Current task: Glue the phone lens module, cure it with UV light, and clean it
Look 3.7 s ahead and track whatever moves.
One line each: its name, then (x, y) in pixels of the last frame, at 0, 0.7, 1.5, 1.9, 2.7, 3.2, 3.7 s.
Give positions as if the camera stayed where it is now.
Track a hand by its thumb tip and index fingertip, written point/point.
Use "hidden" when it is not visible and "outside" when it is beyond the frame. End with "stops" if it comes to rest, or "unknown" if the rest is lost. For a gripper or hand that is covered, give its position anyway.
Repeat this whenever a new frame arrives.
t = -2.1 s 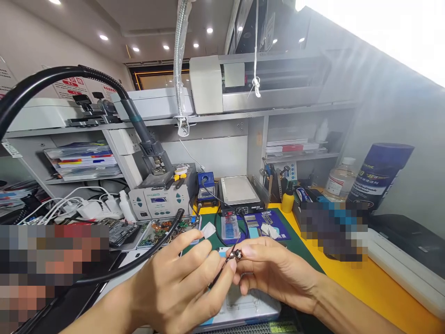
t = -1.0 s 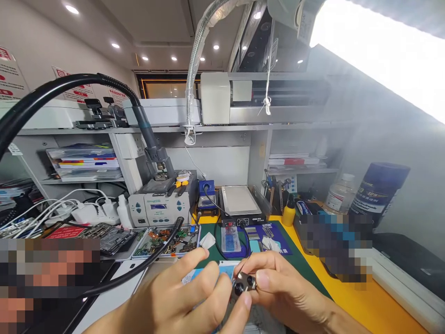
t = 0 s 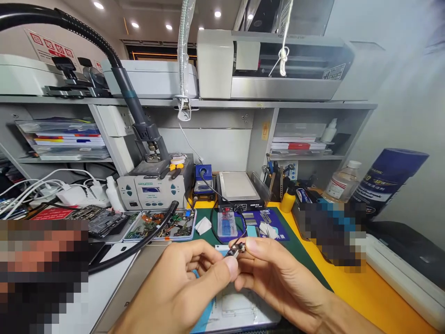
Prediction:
silver dual-lens phone camera module: (236, 250) (229, 258) (222, 259) (222, 260) (227, 258) stops
left hand: (236, 259)/(235, 282) (215, 271)/(224, 260) (204, 267)/(211, 255) (203, 269)/(210, 257) (212, 270)/(219, 259) (214, 270)/(221, 257) (217, 270)/(224, 254)
right hand: (243, 241)/(231, 252) (245, 266)/(230, 247) (238, 264)/(238, 271) (238, 265)/(242, 273) (240, 261)/(244, 274) (240, 265)/(246, 273) (241, 266)/(248, 274)

